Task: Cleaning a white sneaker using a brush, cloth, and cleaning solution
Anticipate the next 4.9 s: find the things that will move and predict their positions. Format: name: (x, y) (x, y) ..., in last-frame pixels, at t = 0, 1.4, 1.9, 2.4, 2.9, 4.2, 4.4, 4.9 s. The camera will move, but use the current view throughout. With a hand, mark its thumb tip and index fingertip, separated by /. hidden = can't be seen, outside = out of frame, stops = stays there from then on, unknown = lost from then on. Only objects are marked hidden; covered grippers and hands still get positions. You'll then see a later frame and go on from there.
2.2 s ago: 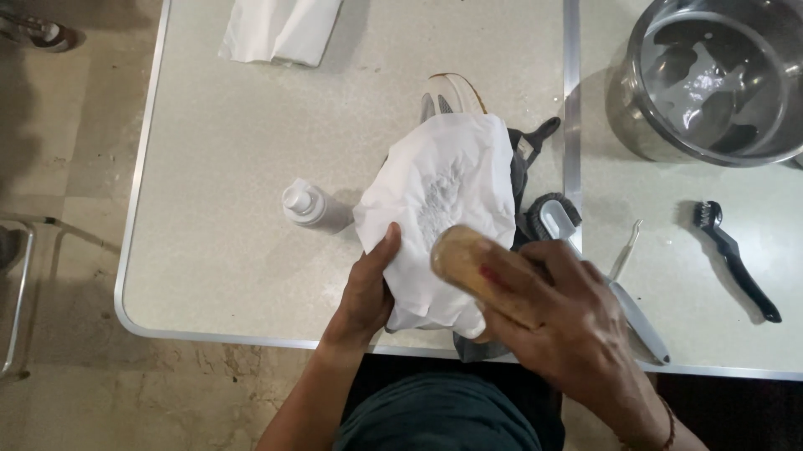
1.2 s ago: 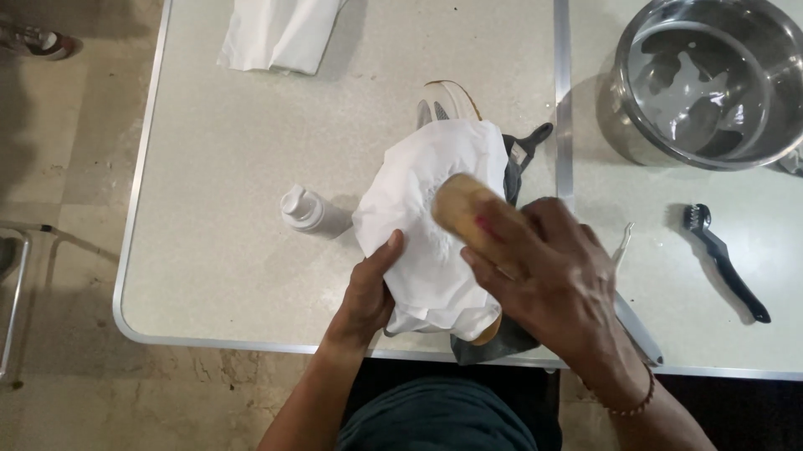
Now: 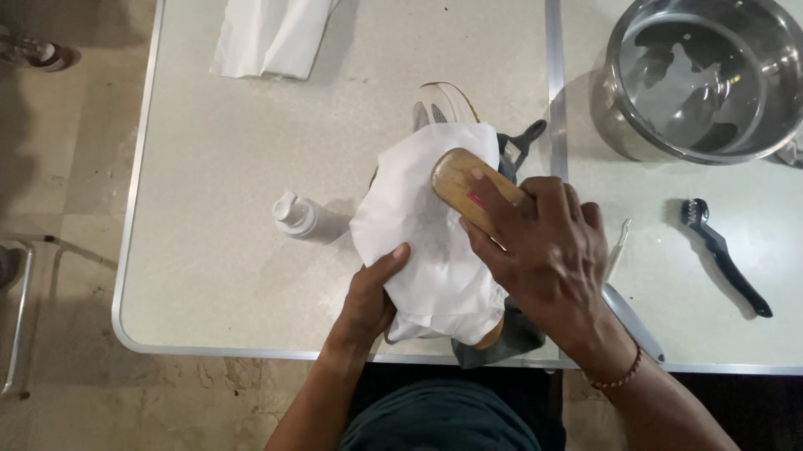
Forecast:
wooden scrub brush: (482, 197) (496, 179) (498, 180) (510, 182) (519, 188) (498, 263) (524, 280) (483, 304)
white sneaker with gum sole: (442, 218) (445, 219) (447, 220) (445, 218) (448, 214) (436, 207) (434, 203) (428, 200)
left hand: (407, 247)/(419, 222) (414, 252)/(420, 219) (421, 254)/(426, 220) (415, 247)/(429, 216) (382, 230)/(421, 217) (377, 246)/(423, 223) (378, 254)/(419, 227) (362, 256)/(414, 214)
right hand: (472, 223)/(481, 175) (486, 205)/(499, 160) (488, 200)/(499, 159) (490, 215)/(519, 155) (492, 227)/(524, 172) (482, 295)/(513, 234) (493, 311)/(528, 251) (467, 326)/(497, 271)

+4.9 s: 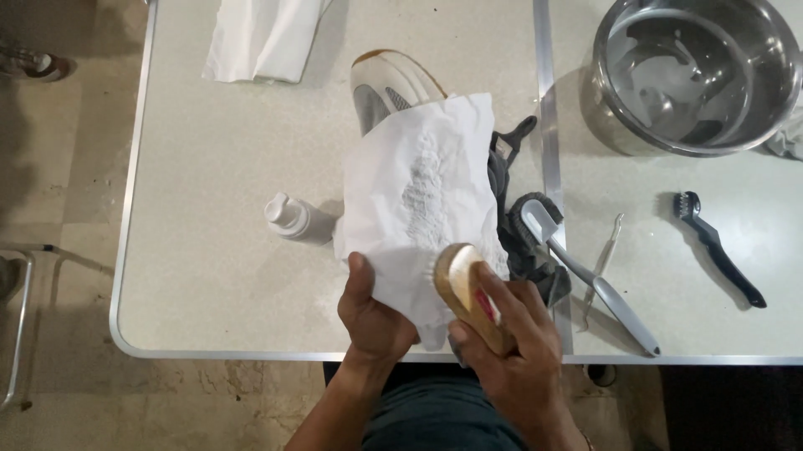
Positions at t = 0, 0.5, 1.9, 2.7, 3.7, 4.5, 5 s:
wooden scrub brush: (474, 298) (478, 299) (491, 257) (501, 222) (584, 208) (581, 199) (640, 205)
white tissue sheet: (420, 210) (423, 205) (426, 218) (433, 223) (428, 233) (427, 244) (434, 246)
white sneaker with gum sole: (418, 195) (423, 185) (426, 198) (438, 201) (438, 220) (435, 226) (444, 230)
left hand: (353, 252)/(405, 211) (383, 265)/(421, 237) (378, 260)/(420, 226) (391, 269)/(437, 233) (364, 239)/(401, 205) (365, 230)/(407, 215) (377, 233)/(409, 225)
right hand: (459, 320)/(487, 265) (464, 326)/(491, 274) (467, 284)/(505, 230) (474, 254)/(516, 196) (561, 219)/(602, 186) (567, 209)/(596, 186) (510, 283)/(519, 246)

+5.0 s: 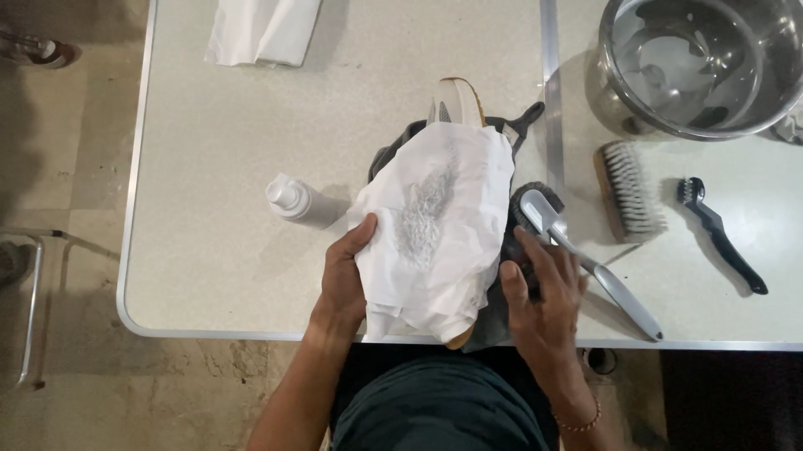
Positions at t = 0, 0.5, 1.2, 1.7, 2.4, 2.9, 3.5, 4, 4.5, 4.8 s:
wooden scrub brush: (629, 190) (629, 190) (629, 190) (629, 190) (629, 190) (629, 190) (633, 179) (625, 180) (598, 184) (599, 182)
white tissue sheet: (432, 231) (440, 235) (426, 226) (417, 224) (412, 233) (409, 226) stops
left hand: (375, 216)/(407, 209) (385, 233)/(414, 217) (390, 241)/(418, 224) (395, 260)/(419, 218) (394, 248)/(415, 210) (420, 254)/(416, 214) (417, 256)/(412, 208) (414, 254)/(413, 211) stops
right hand: (507, 266)/(517, 231) (494, 273)/(513, 266) (425, 309)/(454, 263) (437, 270)/(427, 227) (415, 216)/(395, 193) (532, 191)/(527, 164) (606, 188)/(661, 176) (598, 189)/(655, 186) (575, 209)/(625, 183) (572, 202)/(622, 181)

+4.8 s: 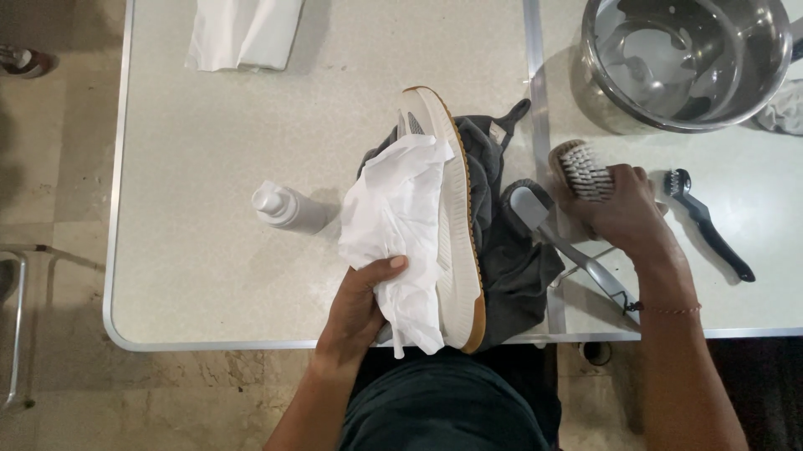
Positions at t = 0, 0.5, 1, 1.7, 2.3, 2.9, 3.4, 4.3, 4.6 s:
wooden scrub brush: (586, 178) (523, 210) (518, 221) (481, 212) (476, 212) (467, 205) (473, 197) (482, 233) (471, 256)
white tissue sheet: (394, 233) (395, 233) (398, 231) (407, 237) (408, 242) (408, 241) (412, 240) stops
left hand: (403, 260)/(403, 219) (406, 262)/(405, 222) (415, 257)/(410, 221) (417, 264)/(414, 219) (417, 262)/(412, 218) (420, 263)/(414, 218) (426, 265)/(413, 219) (369, 231)/(414, 220) (368, 229)/(415, 212)
right hand: (561, 198)/(610, 177) (497, 226)/(545, 192) (520, 245)/(523, 193) (461, 244)/(479, 176) (459, 233)/(471, 173) (447, 233)/(454, 171) (462, 225)/(478, 161) (461, 257)/(481, 198) (459, 276)/(478, 214)

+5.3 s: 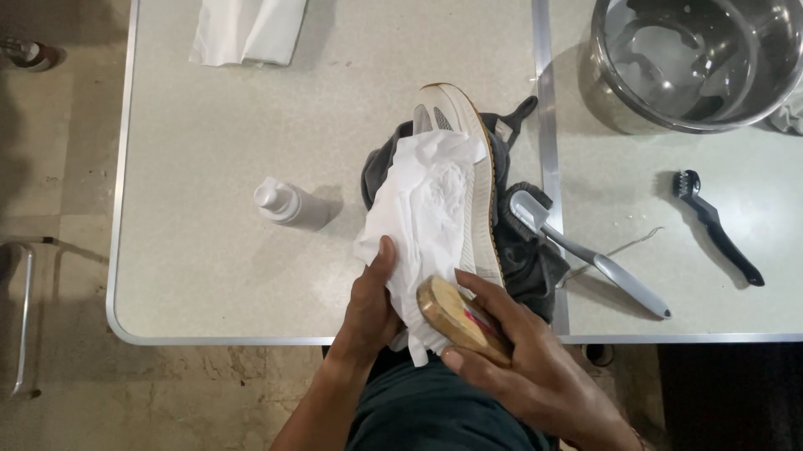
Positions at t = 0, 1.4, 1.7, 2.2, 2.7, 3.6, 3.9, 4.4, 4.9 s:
wooden scrub brush: (463, 322) (491, 244) (489, 238) (468, 252) (486, 252) (462, 272) (465, 274) (483, 278) (462, 272)
white tissue sheet: (419, 233) (424, 237) (419, 233) (407, 223) (416, 226) (410, 221) (410, 220) (405, 220) (401, 221)
white sneaker with gum sole: (442, 218) (450, 217) (446, 214) (431, 203) (432, 205) (431, 204) (430, 203) (423, 207) (423, 209)
left hand: (386, 237)/(418, 219) (424, 274)/(429, 227) (416, 272)/(428, 229) (414, 269)/(427, 238) (403, 256)/(423, 235) (396, 247)/(422, 238) (395, 248)/(416, 247) (390, 244)/(414, 234) (389, 243)/(418, 236)
right hand: (448, 352)/(453, 277) (469, 280)/(479, 220) (466, 276)/(483, 210) (456, 280)/(483, 204) (458, 274)/(499, 205) (445, 294)/(476, 224) (451, 299)/(472, 229) (457, 303)/(480, 232) (447, 295)/(459, 231)

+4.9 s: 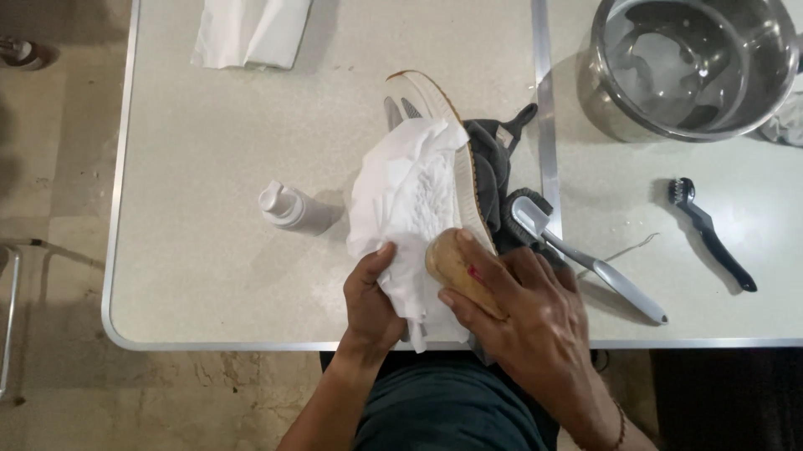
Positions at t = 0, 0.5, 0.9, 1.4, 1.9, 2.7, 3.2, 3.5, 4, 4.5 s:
wooden scrub brush: (468, 273) (504, 248) (479, 254) (472, 261) (486, 231) (488, 186) (511, 191) (473, 200) (499, 203) (497, 208)
white tissue sheet: (405, 222) (417, 231) (417, 230) (420, 232) (415, 231) (417, 233) (419, 234) stops
white sneaker with gum sole: (428, 210) (439, 212) (441, 214) (442, 214) (438, 214) (442, 215) (445, 216) stops
left hand: (394, 243)/(422, 237) (391, 241)/(417, 231) (398, 241)/(428, 228) (399, 242)/(426, 232) (394, 247)/(416, 237) (400, 258)/(422, 247) (402, 260)/(425, 243) (407, 267)/(433, 239) (409, 258)/(434, 239) (408, 259)/(432, 239)
right hand: (452, 296)/(465, 232) (475, 274)/(491, 216) (467, 282)/(463, 229) (463, 285)/(468, 234) (460, 263)/(467, 203) (467, 221)/(485, 155) (476, 224)/(509, 160) (457, 229)/(465, 171) (474, 236)/(491, 173) (469, 241)/(489, 175)

